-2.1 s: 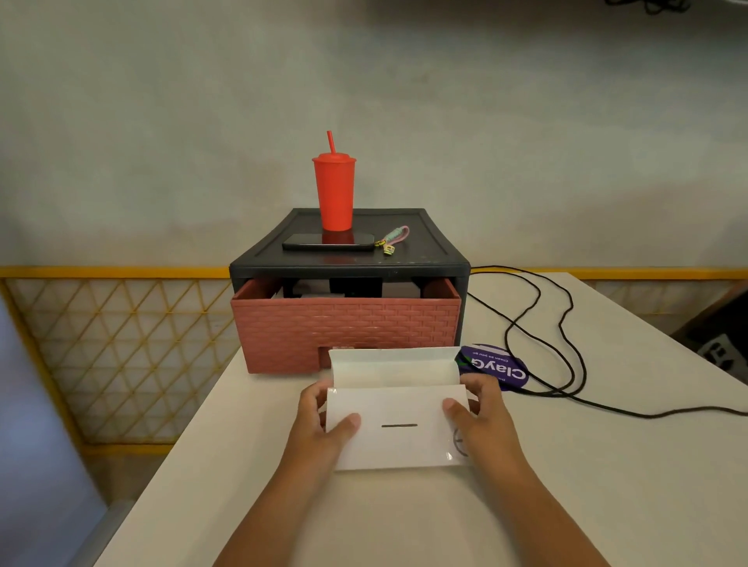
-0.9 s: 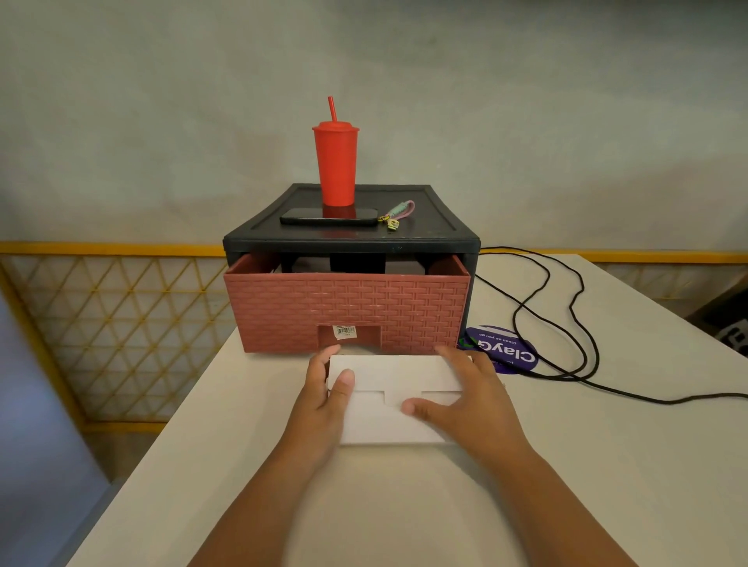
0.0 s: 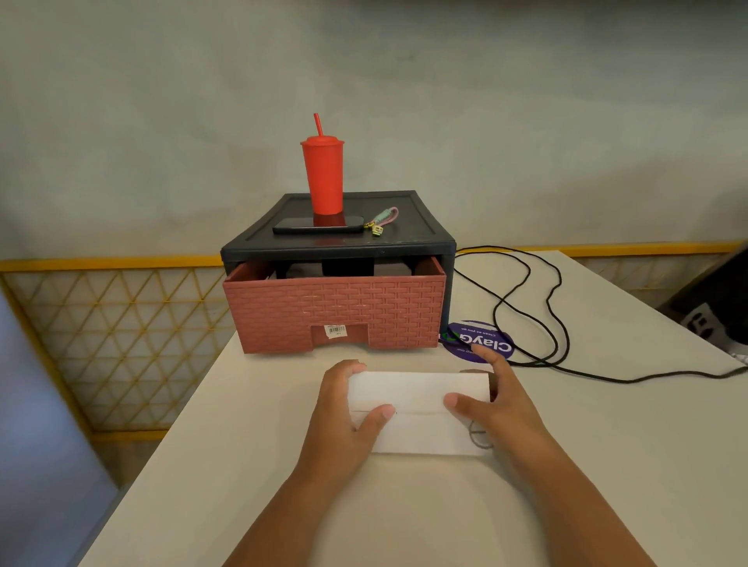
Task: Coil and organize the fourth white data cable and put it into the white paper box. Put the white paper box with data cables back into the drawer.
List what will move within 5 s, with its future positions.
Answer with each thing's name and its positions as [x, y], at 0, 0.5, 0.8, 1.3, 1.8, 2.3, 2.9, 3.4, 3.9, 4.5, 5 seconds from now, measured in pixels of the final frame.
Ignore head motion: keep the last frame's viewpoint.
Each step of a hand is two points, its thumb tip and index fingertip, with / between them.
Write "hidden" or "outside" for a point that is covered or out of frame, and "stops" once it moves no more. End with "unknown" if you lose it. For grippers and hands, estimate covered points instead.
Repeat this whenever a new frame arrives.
white paper box: [418, 413] [456, 429] [495, 418] [524, 405] [527, 408] [527, 408] [527, 408] [527, 408] [519, 454] [541, 354] [380, 268]
red woven-pattern plastic drawer: [335, 309] [335, 309] [335, 309] [335, 309] [335, 309] [335, 315] [325, 365] [323, 379] [332, 379] stops
left hand: [393, 405]/[371, 369] [457, 403]/[420, 370] [463, 395]/[456, 362] [480, 403]/[492, 371] [320, 333]/[338, 333] [314, 317]/[329, 323] [292, 361]/[314, 358] [337, 391]/[351, 409] [521, 497]/[483, 452] [536, 403]/[508, 313] [373, 244]/[379, 251]
right hand: [442, 397]/[462, 345] [481, 425]/[438, 386] [495, 414]/[473, 360] [497, 410]/[498, 353] [451, 264]/[457, 244] [441, 243]/[438, 232] [440, 243]/[437, 233] [478, 305]/[484, 288] [537, 383]/[539, 379] [587, 264]/[581, 263] [438, 221]/[444, 217]

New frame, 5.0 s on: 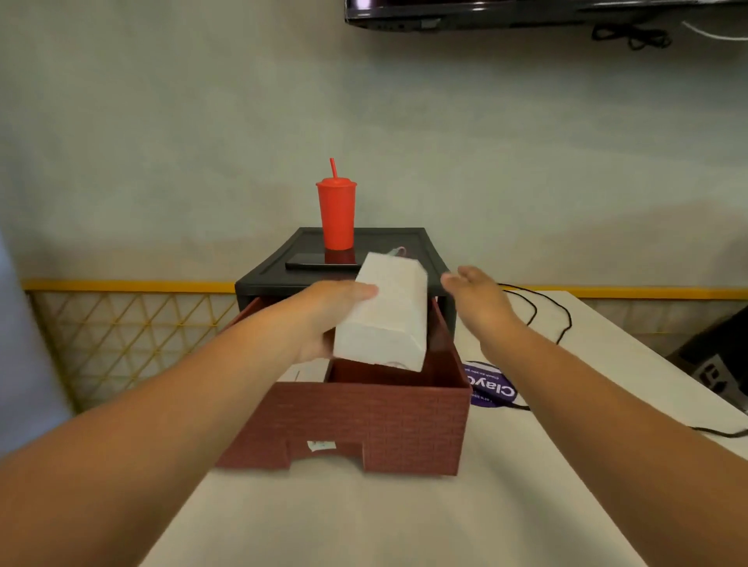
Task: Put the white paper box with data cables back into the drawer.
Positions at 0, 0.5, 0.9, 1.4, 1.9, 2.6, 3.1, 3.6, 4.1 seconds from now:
white paper box: [386, 312] [412, 385] [413, 388] [411, 374] [407, 379] [407, 380] [408, 368] [408, 368] hidden
red woven-pattern plastic drawer: [333, 415] [333, 415] [333, 415] [333, 415] [333, 415] [333, 415] [330, 424] [341, 367] [342, 338]
black data cable: [561, 337] [561, 337] [561, 337] [561, 337] [561, 337] [561, 337] [561, 337] [534, 356] [531, 369]
left hand: [379, 291]/[384, 298] [411, 383]/[387, 393] [395, 406]/[392, 357] [404, 406]/[389, 369] [412, 348]/[396, 339] [406, 343]/[391, 330] [363, 408]/[341, 415] [369, 346]/[364, 354] [364, 316]/[360, 308]
right hand: [444, 270]/[450, 264] [446, 333]/[432, 328] [446, 333]/[437, 324] [441, 331]/[433, 326] [443, 331]/[432, 322] [445, 331]/[442, 313] [444, 333]/[431, 325] [531, 432]/[519, 407] [496, 425]/[493, 429]

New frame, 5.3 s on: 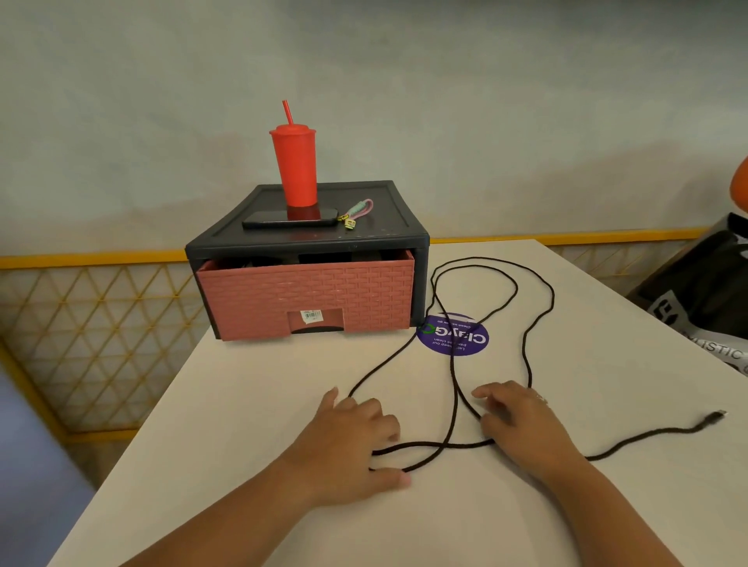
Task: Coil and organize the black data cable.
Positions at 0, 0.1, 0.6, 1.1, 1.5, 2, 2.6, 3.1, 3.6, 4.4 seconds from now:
black data cable: [453, 374] [453, 376] [482, 350] [507, 331] [458, 357] [453, 357] [444, 338] [457, 347] [455, 347] [456, 359]
left hand: [416, 473]/[396, 433] [393, 451]/[387, 445] [237, 424]/[264, 401] [344, 370]/[356, 378] [375, 390]/[360, 371] [357, 383]/[379, 412] [257, 218]/[277, 258] [334, 317]/[304, 356] [302, 326]/[265, 366] [351, 399]/[311, 425]
right hand: [483, 416]/[468, 392] [468, 416]/[462, 393] [526, 401]/[509, 388] [540, 367]/[528, 344] [395, 439]/[367, 422] [361, 436]/[362, 367] [501, 374]/[502, 354] [493, 389]/[523, 381] [531, 366]/[548, 363] [576, 377]/[539, 330]

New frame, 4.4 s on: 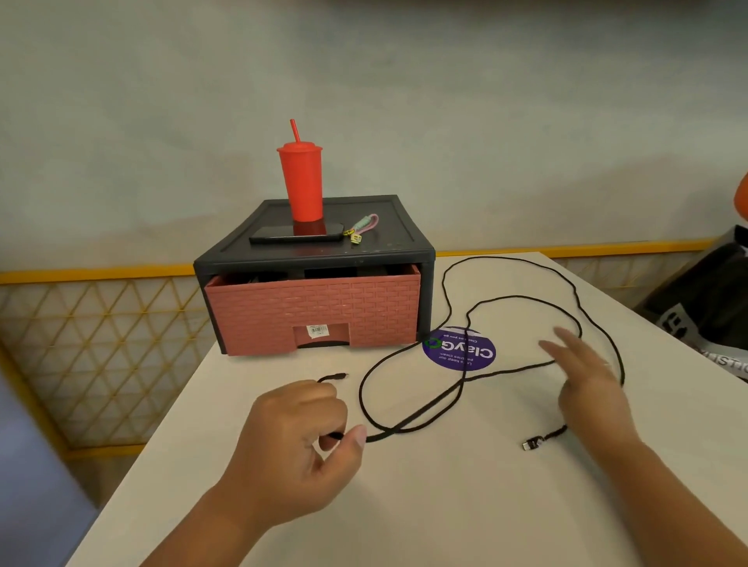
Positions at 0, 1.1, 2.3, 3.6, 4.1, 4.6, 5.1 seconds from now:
black data cable: [464, 376] [464, 362] [367, 396] [388, 390] [384, 388] [392, 385] [356, 383]
left hand: [357, 418]/[318, 446] [325, 388]/[297, 406] [356, 382]/[367, 409] [359, 400]/[373, 393] [362, 381]/[375, 380] [367, 367]/[373, 419] [323, 347]/[355, 349]
right hand: [584, 392]/[545, 345] [487, 351]/[488, 373] [364, 381]/[379, 391] [403, 350]/[407, 384] [398, 342]/[401, 385] [407, 340]/[402, 370] [388, 359]/[383, 388]

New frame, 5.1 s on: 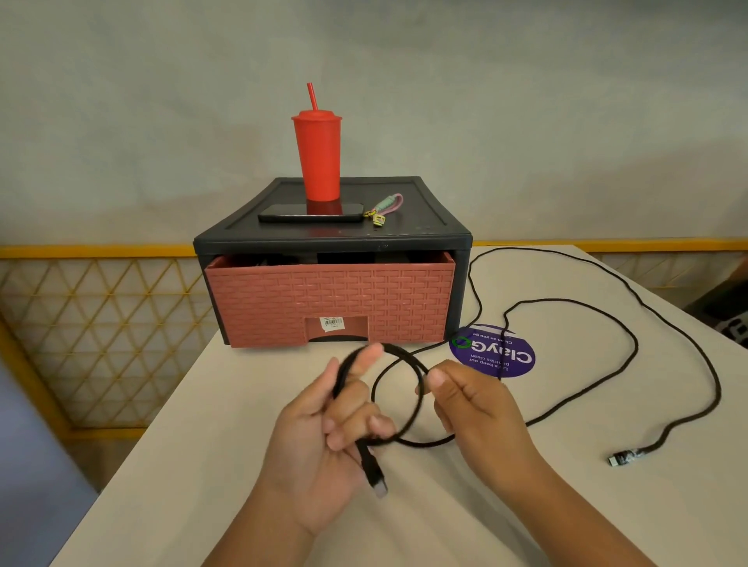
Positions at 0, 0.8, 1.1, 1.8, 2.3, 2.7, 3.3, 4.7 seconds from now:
black data cable: [386, 395] [398, 410] [387, 406] [419, 402] [349, 378] [334, 365] [374, 392] [295, 357]
left hand: [348, 349]/[386, 353] [395, 392]/[422, 419] [359, 373]/[388, 394] [385, 378]/[407, 404] [315, 357]/[314, 375] [303, 352]/[325, 331] [384, 393]/[404, 367] [277, 347]/[308, 348]
right hand: [425, 365]/[418, 401] [398, 397]/[417, 408] [410, 371]/[409, 404] [451, 355]/[423, 346] [421, 379]/[400, 382] [385, 436]/[366, 412] [378, 443]/[385, 417] [456, 349]/[446, 359]

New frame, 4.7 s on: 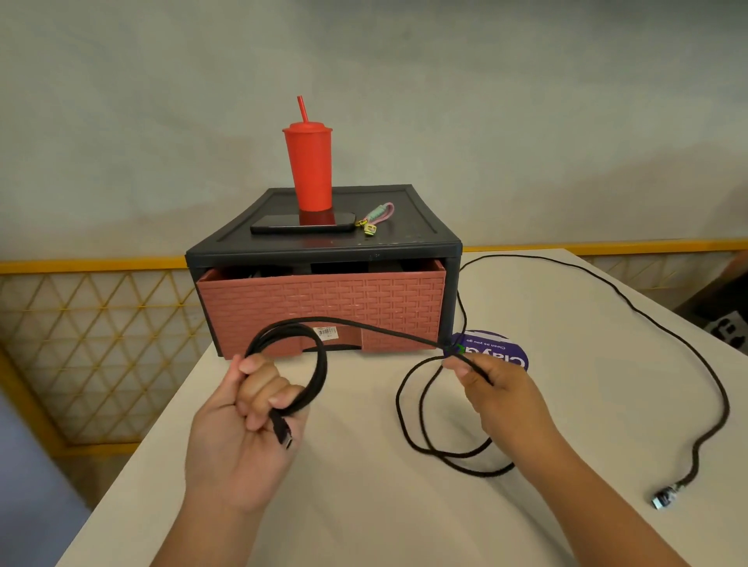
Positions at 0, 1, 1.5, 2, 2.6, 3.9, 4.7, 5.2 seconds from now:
black data cable: [288, 368] [279, 367] [311, 374] [387, 410] [411, 435] [401, 448] [308, 373] [307, 373]
left hand: [270, 359]/[300, 359] [234, 353]/[256, 345] [316, 357]/[331, 333] [392, 427]/[420, 399] [404, 410]/[393, 465] [381, 386]/[363, 451] [260, 366]/[303, 348] [259, 361]/[302, 338]
right hand: [448, 356]/[439, 367] [377, 438]/[399, 468] [341, 494]/[371, 502] [394, 401]/[418, 410] [403, 410]/[412, 439] [420, 383]/[414, 427] [382, 444]/[364, 407] [423, 451]/[374, 388]

